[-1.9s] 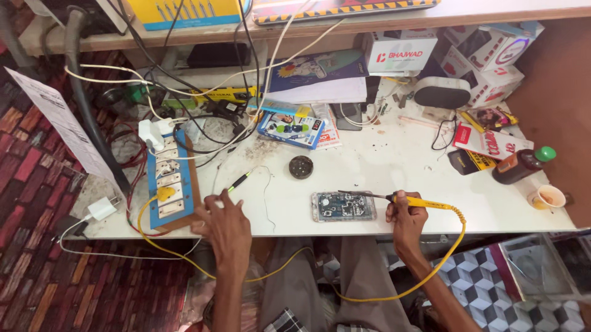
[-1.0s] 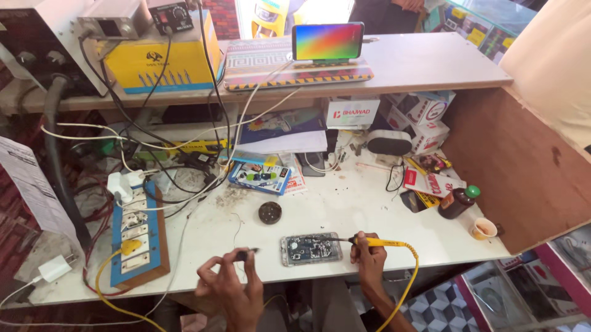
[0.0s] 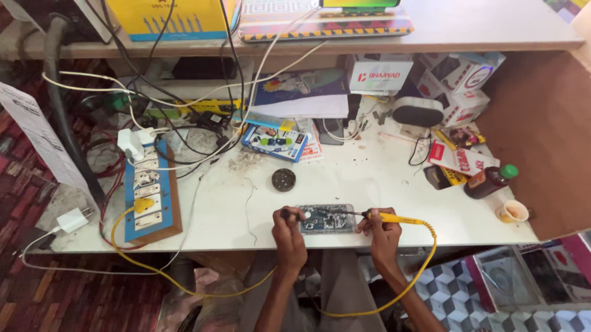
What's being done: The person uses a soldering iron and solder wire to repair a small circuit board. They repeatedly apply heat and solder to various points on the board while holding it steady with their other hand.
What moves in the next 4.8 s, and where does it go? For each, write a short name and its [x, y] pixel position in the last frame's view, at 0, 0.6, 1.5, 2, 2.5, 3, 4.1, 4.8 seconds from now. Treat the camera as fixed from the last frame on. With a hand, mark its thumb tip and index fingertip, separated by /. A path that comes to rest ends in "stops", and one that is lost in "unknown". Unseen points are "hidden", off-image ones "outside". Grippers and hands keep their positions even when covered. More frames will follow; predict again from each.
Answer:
yellow soldering iron: [379, 217] [380, 215] [372, 210] [366, 209] stops
black and yellow precision screwdriver: [293, 216] [279, 208] [281, 204] [286, 206] [288, 206] [291, 207] [292, 211] [275, 209]
left hand: [289, 213]/[294, 212] [279, 207]/[283, 206] [280, 201]/[286, 203] [288, 204]/[292, 206] [289, 202]/[293, 206] [292, 203]/[295, 207] [293, 206]/[295, 210] [275, 207]/[281, 208]
right hand: [375, 209]/[371, 213] [375, 210]/[372, 213] [370, 202]/[365, 211] [362, 204]/[358, 208] [360, 205]/[358, 209] stops

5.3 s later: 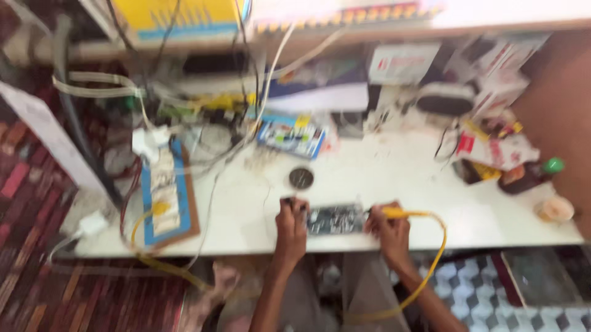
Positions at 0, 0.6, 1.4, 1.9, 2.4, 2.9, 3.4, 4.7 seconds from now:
yellow soldering iron: [386, 212] [391, 212] [402, 217] [387, 216] [390, 217] [389, 216] [387, 216] [392, 214]
right hand: [375, 207]/[375, 214] [381, 205]/[379, 212] [396, 208]/[393, 215] [380, 209]/[379, 215] [381, 210]/[382, 215] [382, 209]/[383, 215] [380, 209]/[381, 215] [384, 206]/[383, 215]

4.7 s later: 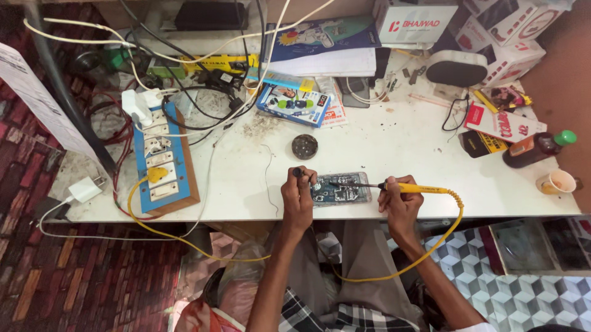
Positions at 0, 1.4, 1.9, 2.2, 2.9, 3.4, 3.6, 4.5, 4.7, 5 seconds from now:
yellow soldering iron: [398, 187] [395, 187] [395, 188] [397, 190] [402, 192] [427, 203] [416, 205] [405, 199] [399, 190] [386, 195]
black and yellow precision screwdriver: [303, 175] [307, 179] [306, 177] [304, 183] [304, 181] [297, 185] stops
left hand: [304, 172]/[308, 177] [308, 176]/[312, 179] [307, 174]/[312, 176] [307, 180]/[313, 187] [306, 180]/[315, 184] [301, 185]/[308, 189] stops
right hand: [391, 178]/[389, 188] [386, 180]/[383, 184] [386, 180]/[384, 185] [390, 187]/[385, 187] [391, 187]/[390, 183] [413, 191]/[431, 185] [402, 195]/[408, 183] [392, 191]/[396, 192] [391, 183]/[389, 187] [376, 189]/[373, 189]

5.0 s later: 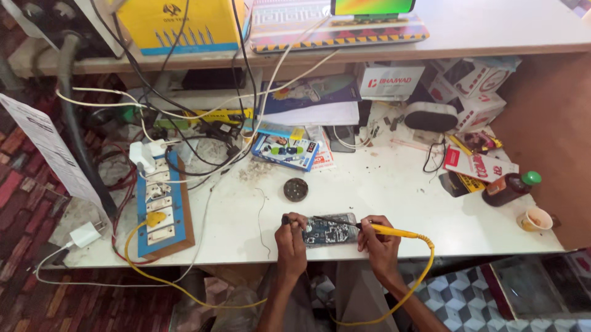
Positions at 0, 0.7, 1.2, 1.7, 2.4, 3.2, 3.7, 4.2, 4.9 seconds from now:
yellow soldering iron: [375, 228] [380, 228] [397, 221] [384, 226] [383, 224] [377, 224] [379, 225] [385, 226] [385, 217]
black and yellow precision screwdriver: [292, 222] [293, 223] [311, 219] [297, 218] [292, 216] [287, 215] [290, 219] [291, 219] [299, 214]
left hand: [296, 220]/[302, 226] [296, 222]/[302, 226] [312, 222]/[320, 223] [304, 220]/[309, 220] [296, 217]/[303, 224] [292, 214]/[299, 219] [294, 216]/[301, 221] [294, 218]/[301, 224] [300, 214]/[307, 220]
right hand: [365, 222]/[362, 223] [368, 223]/[366, 225] [386, 214]/[388, 222] [373, 220]/[374, 225] [375, 221]/[375, 228] [369, 220]/[370, 224] [369, 217]/[370, 222] [376, 218]/[374, 224] [378, 213]/[372, 211]

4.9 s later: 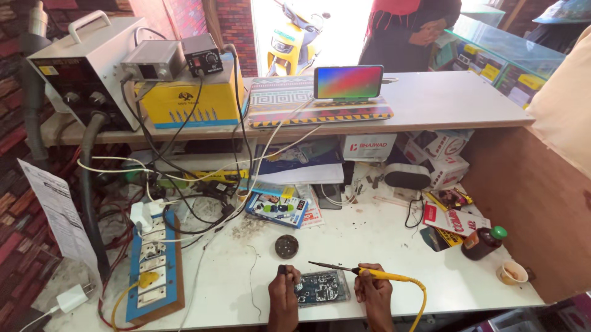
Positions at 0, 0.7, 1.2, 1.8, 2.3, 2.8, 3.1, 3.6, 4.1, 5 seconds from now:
yellow soldering iron: [371, 273] [365, 277] [364, 280] [364, 275] [365, 276] [362, 276] [365, 274] [365, 277] [387, 288] [383, 274]
black and yellow precision screwdriver: [287, 272] [284, 276] [287, 278] [277, 267] [278, 271] [279, 270] [281, 271] [279, 282] [280, 279] [278, 270]
right hand: [364, 269]/[359, 267] [360, 271]/[356, 276] [357, 272]/[354, 277] [355, 270]/[353, 274] [357, 270]/[354, 276] [354, 271]/[353, 278] [357, 271]/[355, 277] [356, 270]/[356, 276] [380, 273]/[378, 280] [375, 274]/[375, 270]

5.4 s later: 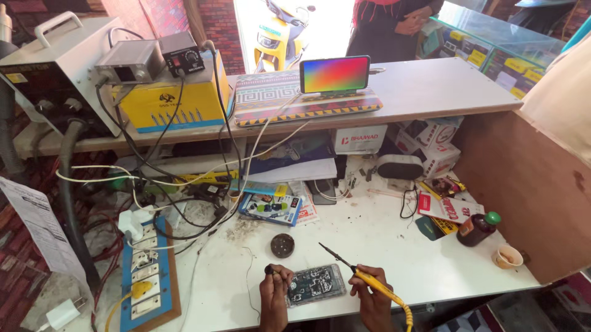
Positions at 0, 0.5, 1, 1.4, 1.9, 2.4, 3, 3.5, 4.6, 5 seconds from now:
yellow soldering iron: [368, 279] [366, 276] [436, 299] outside [513, 307] outside [368, 263] [365, 263] [356, 262] [352, 268]
black and yellow precision screwdriver: [275, 273] [273, 273] [276, 271] [272, 275] [277, 283] [278, 272] [261, 267] [267, 264] [269, 267] [267, 270]
left hand: [275, 269]/[285, 277] [273, 270]/[283, 276] [277, 269]/[284, 275] [275, 275]/[283, 279] [280, 279]/[290, 281] [282, 272]/[287, 282] [261, 267]/[272, 268] [267, 267]/[277, 268] [273, 271]/[279, 273] [268, 267]/[276, 268]
right hand: [357, 275]/[359, 266] [354, 275]/[358, 265] [414, 307]/[440, 294] [434, 307]/[455, 292] [424, 297]/[431, 290] outside/[384, 330] [364, 255]/[357, 261] [359, 256]/[353, 264] [350, 255]/[344, 261] [345, 260]/[342, 265]

